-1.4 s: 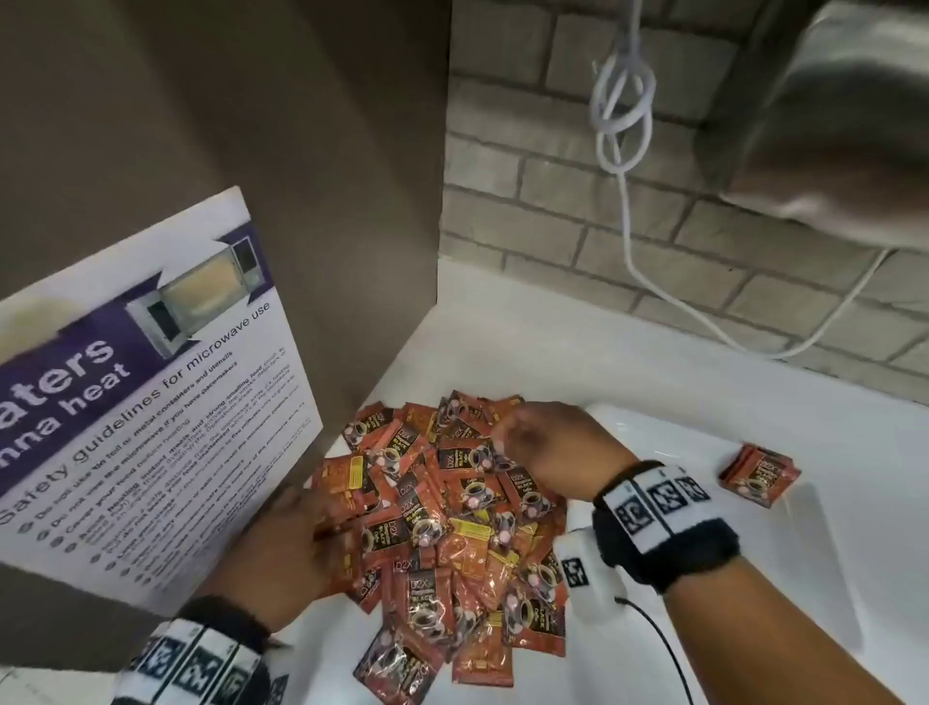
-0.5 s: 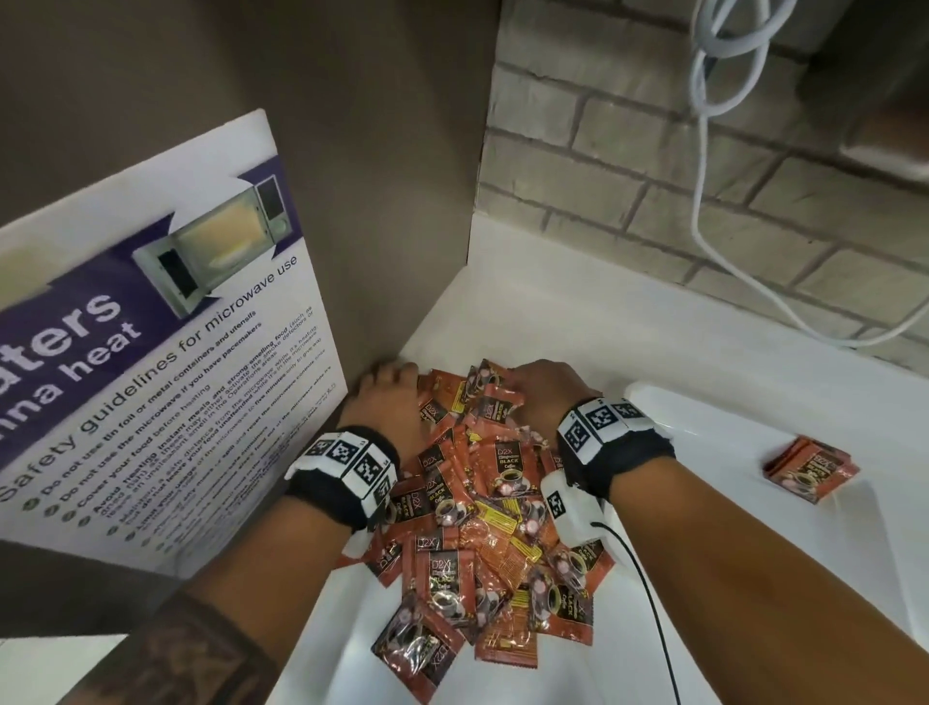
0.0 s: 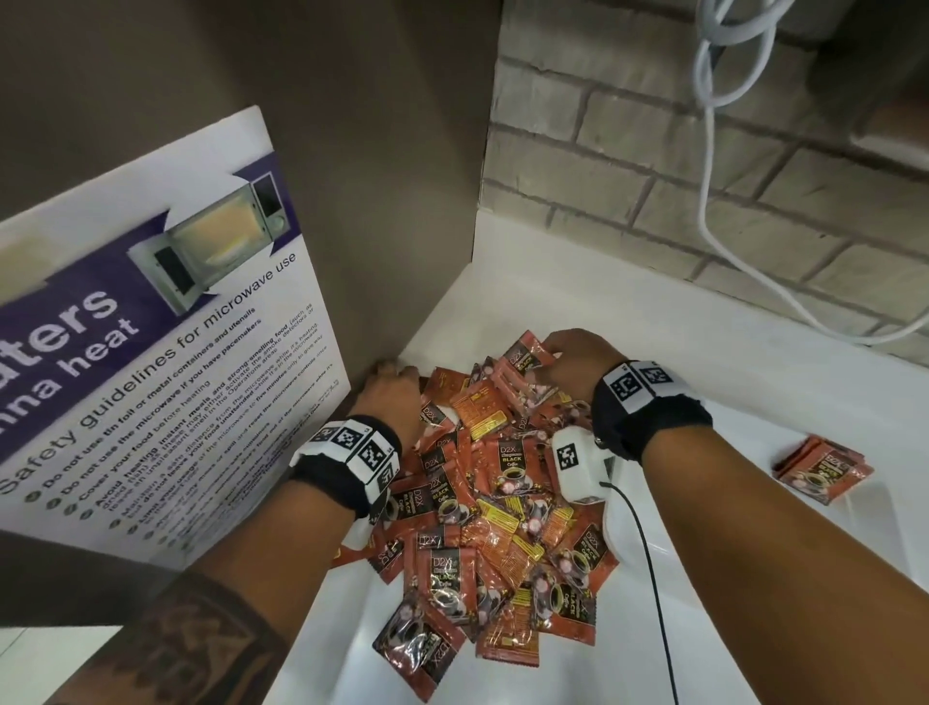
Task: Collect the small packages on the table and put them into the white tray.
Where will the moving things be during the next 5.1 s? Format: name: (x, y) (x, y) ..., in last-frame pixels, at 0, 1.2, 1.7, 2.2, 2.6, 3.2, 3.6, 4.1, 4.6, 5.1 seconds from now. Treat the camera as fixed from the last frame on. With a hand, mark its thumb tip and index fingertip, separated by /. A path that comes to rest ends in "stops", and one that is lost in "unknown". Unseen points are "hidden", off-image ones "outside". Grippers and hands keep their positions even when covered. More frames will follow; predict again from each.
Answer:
bunch of red coffee sachets: (523, 369) (494, 364) (463, 340) (449, 338) (502, 307) (705, 497) (707, 514) (658, 532) stops
bunch of red coffee sachets: (440, 407) (470, 416) (465, 398) (460, 387) (465, 392) (683, 455) (682, 496) (659, 492) hidden hidden
bunch of red coffee sachets: hidden hidden hidden hidden hidden hidden hidden (514, 384) (492, 375) (539, 332)
left hand: (424, 427)/(407, 384) (475, 421)/(455, 400) (470, 423)/(435, 353) (472, 402)/(461, 377) (473, 409)/(446, 347) (657, 452)/(680, 436) (678, 480)/(684, 444) (455, 393)/(443, 356) (425, 405)/(437, 354) (450, 422)/(436, 381)
right hand: (530, 373)/(539, 367) (504, 382)/(508, 373) (473, 351)/(473, 342) (452, 352)/(461, 349) (499, 310)/(502, 311) (724, 518)/(721, 517) (738, 532)/(724, 502) (637, 421)/(635, 419) (496, 385)/(508, 359) (546, 327)/(565, 337)

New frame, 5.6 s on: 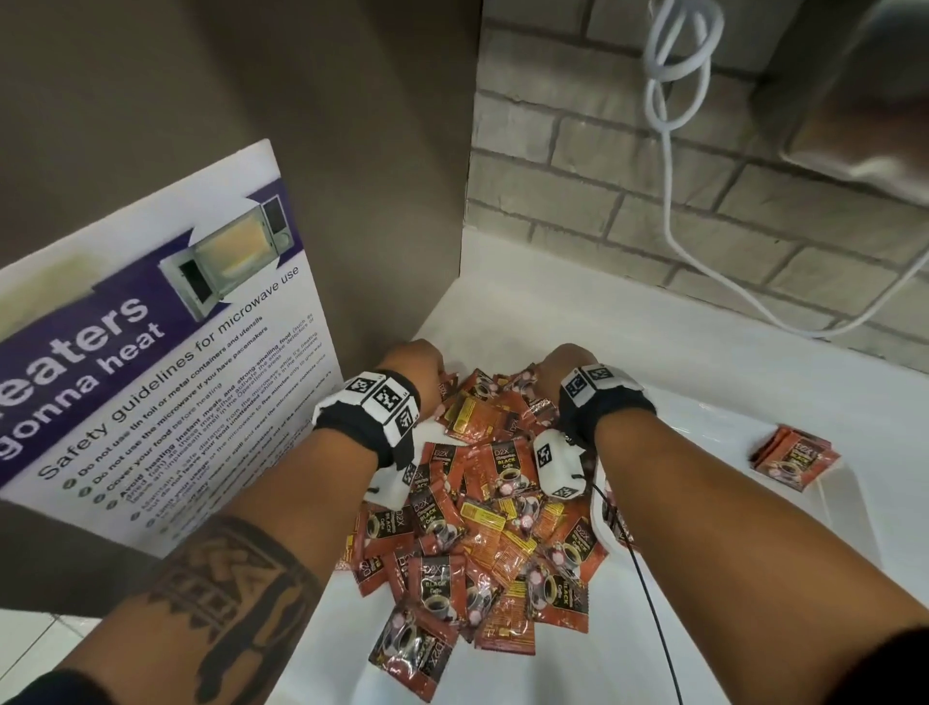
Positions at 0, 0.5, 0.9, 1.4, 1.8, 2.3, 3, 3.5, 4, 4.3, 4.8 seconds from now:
bunch of red coffee sachets: (525, 382) (590, 350) (675, 410) (672, 487) (700, 527) hidden hidden hidden hidden hidden hidden
bunch of red coffee sachets: (447, 384) (484, 390) (484, 397) (644, 458) (659, 475) hidden hidden hidden hidden hidden hidden
bunch of red coffee sachets: hidden hidden hidden hidden (615, 436) (615, 436) (501, 393) (525, 358) (537, 398) (545, 384) (671, 365)
bunch of orange coffee sachets: hidden hidden hidden hidden (477, 405) (477, 405) (473, 394) (433, 383) (452, 460) (455, 450) (462, 407)
left hand: (426, 404)/(429, 381) (472, 441)/(486, 384) (476, 427)/(484, 388) (645, 468)/(637, 426) (662, 499)/(651, 461) (464, 415)/(458, 362) (473, 411)/(468, 397) (450, 406)/(429, 392) (457, 490)/(455, 426) (452, 477)/(444, 437) (474, 432)/(453, 408)
right hand: (531, 381)/(545, 377) (603, 345)/(603, 344) (680, 409)/(685, 402) (692, 493)/(682, 471) (709, 451)/(702, 450) (556, 393)/(545, 401) (513, 398)/(514, 356) (522, 364)/(540, 364) (578, 393)/(573, 395) (558, 387)/(564, 387) (640, 341)/(651, 349)

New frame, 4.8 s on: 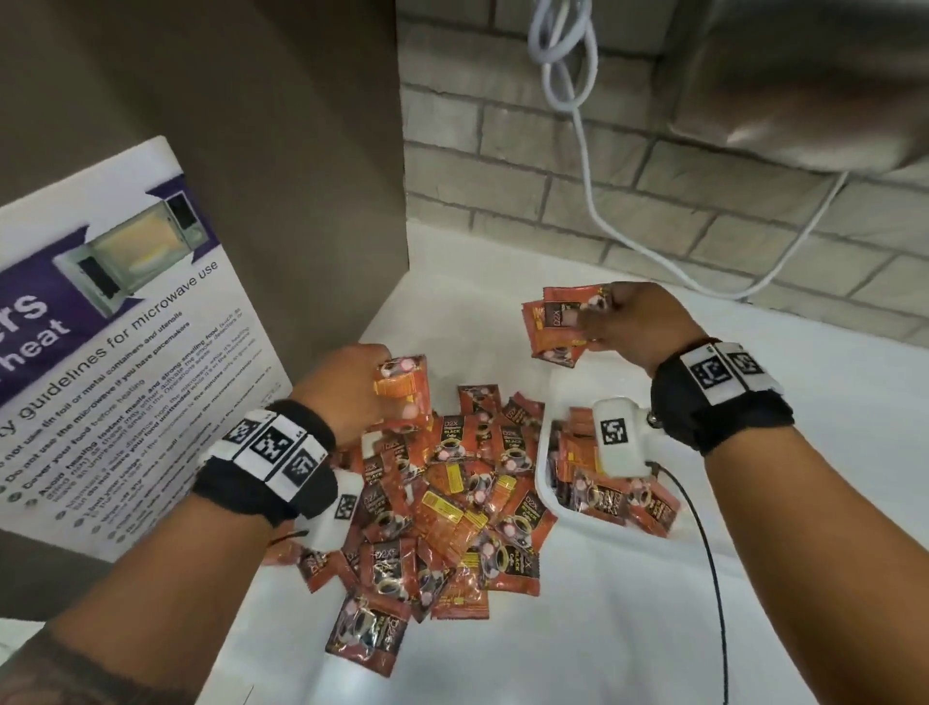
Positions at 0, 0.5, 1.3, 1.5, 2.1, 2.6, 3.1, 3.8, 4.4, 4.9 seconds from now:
bunch of red coffee sachets: (563, 323) (692, 474) hidden hidden hidden hidden hidden hidden hidden hidden
bunch of orange coffee sachets: (402, 390) (596, 428) (583, 476) (583, 476) (583, 476) (583, 476) hidden hidden hidden hidden
bunch of orange coffee sachets: hidden hidden hidden hidden (333, 444) (316, 418) (341, 416) (340, 421) (348, 400) (569, 403)
bunch of red coffee sachets: hidden hidden hidden hidden hidden (348, 433) (412, 435) (397, 447) (413, 416) (624, 416)
left hand: (416, 413)/(396, 391) (613, 451)/(585, 430) (496, 416)/(485, 390) (347, 452)/(348, 420) (317, 463)/(320, 437) (328, 449)/(321, 433) (319, 434)/(321, 421) (319, 435)/(322, 428) (326, 419)/(330, 411) (559, 412)/(552, 392)
right hand: (567, 313)/(579, 320) (653, 464)/(654, 466) (563, 408)/(545, 408) (470, 419)/(454, 425) (355, 467)/(360, 427) (362, 438)/(345, 433) (429, 460)/(447, 441) (396, 470)/(395, 455) (421, 413)/(414, 398) (634, 407)/(631, 401)

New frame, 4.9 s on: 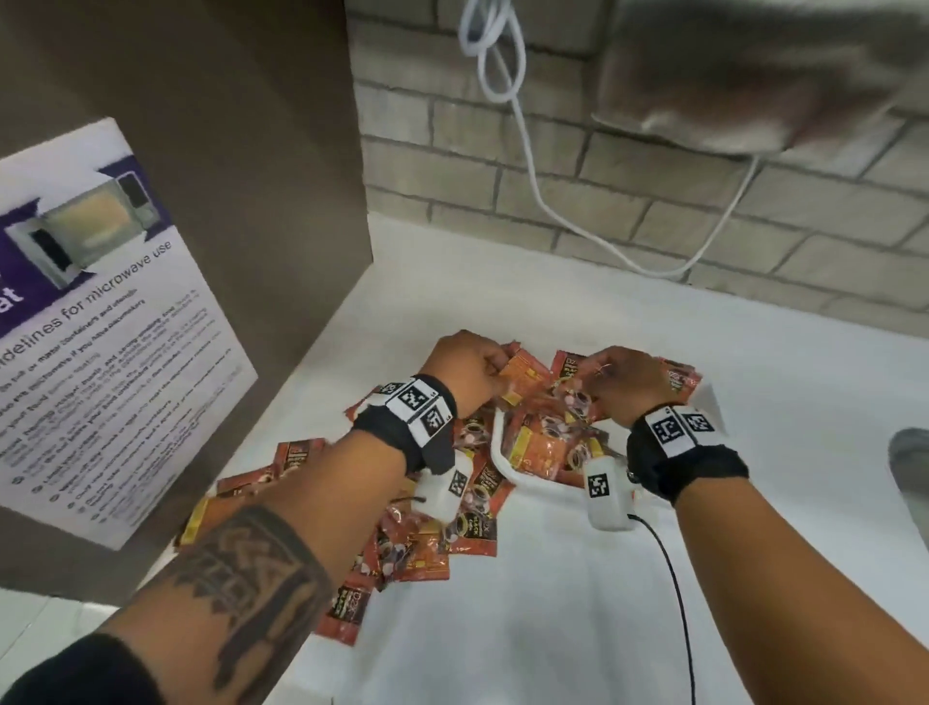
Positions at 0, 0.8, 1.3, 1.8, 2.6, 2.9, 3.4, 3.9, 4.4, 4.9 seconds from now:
bunch of red coffee sachets: hidden (443, 386) (432, 392) (430, 356) (434, 386) (447, 327) (463, 393) (453, 401) (541, 344) (590, 398)
bunch of orange coffee sachets: hidden hidden (380, 405) (371, 400) (395, 436) (395, 428) (395, 417) (393, 413) (452, 353) (551, 405)
left hand: (510, 384)/(505, 367) (398, 396)/(374, 365) (377, 419)/(354, 381) (368, 422)/(360, 381) (388, 463)/(391, 411) (381, 449)/(386, 406) (376, 430)/(384, 400) (375, 423)/(378, 406) (444, 375)/(442, 359) (552, 423)/(551, 382)
right hand: (581, 378)/(578, 372) (478, 347)/(473, 343) (433, 381)/(443, 363) (428, 352)/(433, 333) (444, 373)/(428, 362) (457, 320)/(449, 305) (470, 385)/(482, 382) (462, 386)/(469, 386) (549, 335)/(555, 326) (599, 375)/(611, 358)

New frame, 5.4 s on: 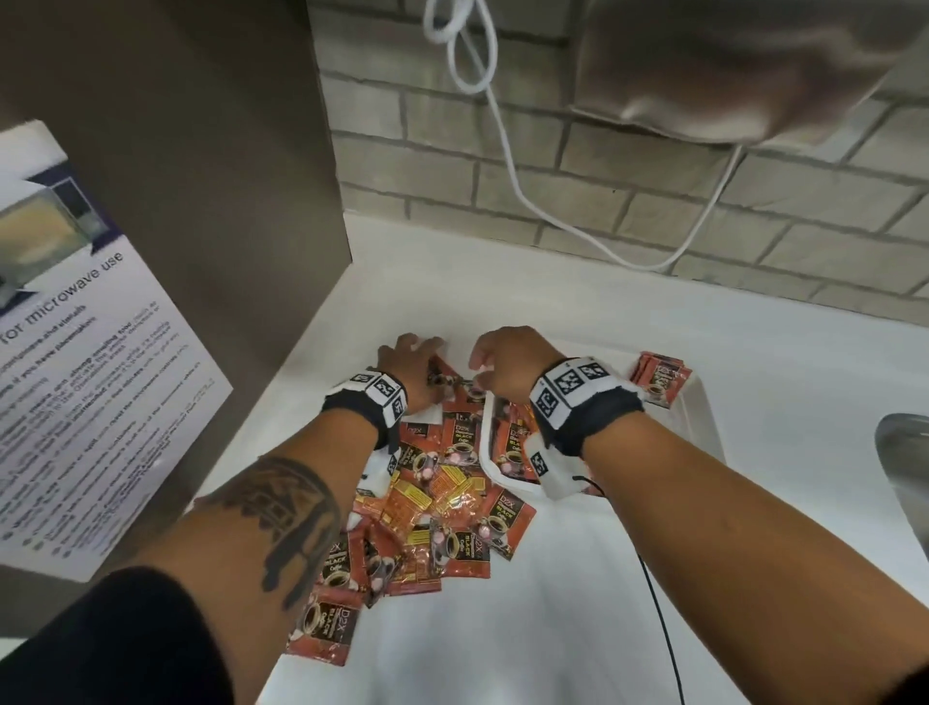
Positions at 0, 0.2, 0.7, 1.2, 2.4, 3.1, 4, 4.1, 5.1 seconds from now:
bunch of red coffee sachets: (443, 376) (438, 379) (390, 380) (432, 427) (526, 382) (527, 389) hidden hidden hidden
bunch of red coffee sachets: (463, 432) (463, 432) (460, 419) (461, 330) (559, 389) (567, 396) hidden hidden hidden
bunch of orange coffee sachets: hidden hidden hidden hidden hidden (427, 460) (421, 424) (419, 430) (425, 410)
bunch of red coffee sachets: hidden hidden hidden hidden hidden (400, 446) (398, 435) (398, 432) (374, 459)
left hand: (449, 391)/(438, 341) (436, 400)/(438, 364) (383, 398)/(389, 364) (442, 444)/(435, 402) (538, 404)/(526, 367) (389, 500)/(374, 419) (384, 441)/(392, 410) (383, 439)/(388, 411) (360, 481)/(358, 436)
right hand: (478, 376)/(474, 366) (469, 409)/(474, 400) (479, 397)/(470, 395) (477, 315)/(472, 312) (559, 394)/(562, 377) (441, 439)/(432, 432) (434, 434)/(428, 402) (433, 433)/(433, 405) (433, 410)/(432, 375)

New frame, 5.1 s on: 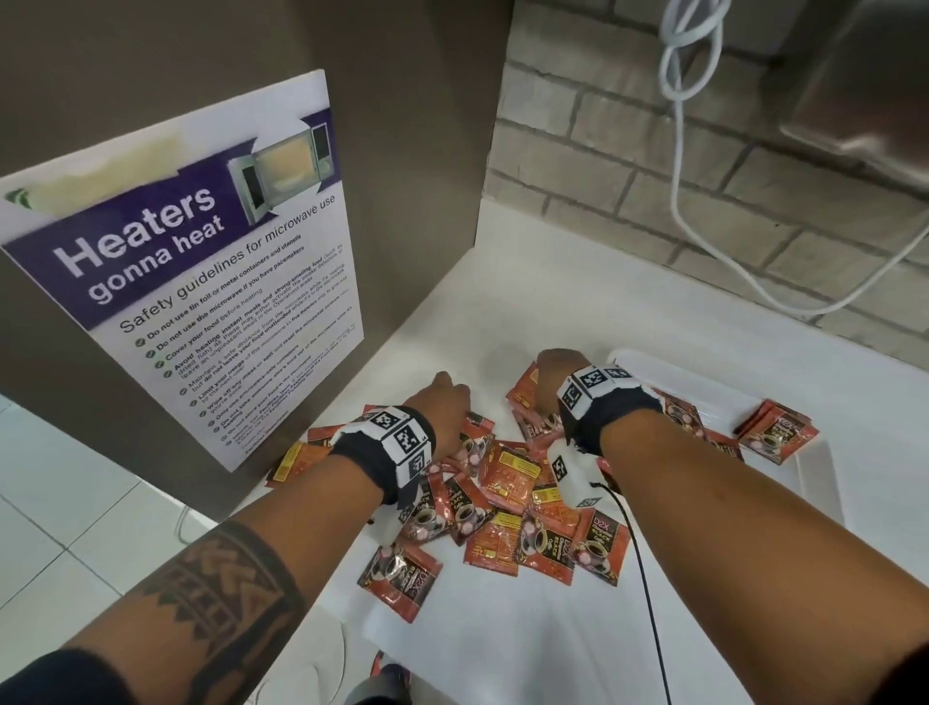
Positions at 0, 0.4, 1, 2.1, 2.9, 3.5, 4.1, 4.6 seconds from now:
bunch of orange coffee sachets: (531, 401) (541, 407) (508, 451) (716, 473) (716, 473) (716, 473) hidden hidden
bunch of red coffee sachets: (473, 435) (482, 401) (491, 392) (639, 403) (639, 403) (639, 403) hidden hidden
bunch of orange coffee sachets: hidden hidden hidden (565, 458) (515, 442) (455, 393) (430, 400) (455, 389)
bunch of orange coffee sachets: hidden hidden hidden (563, 512) (552, 484) (547, 467) (543, 415) (581, 394)
left hand: (457, 452)/(461, 410) (467, 403)/(476, 378) (492, 398)/(491, 368) (629, 374)/(619, 343) (497, 460)/(506, 412) (437, 410)/(448, 376) (410, 422)/(415, 384) (432, 392)/(437, 384)
right hand: (536, 404)/(538, 370) (536, 433)/(545, 397) (519, 461)/(518, 438) (668, 429)/(697, 401) (558, 487)/(552, 439) (562, 460)/(554, 442) (551, 411)/(545, 393) (590, 397)/(596, 383)

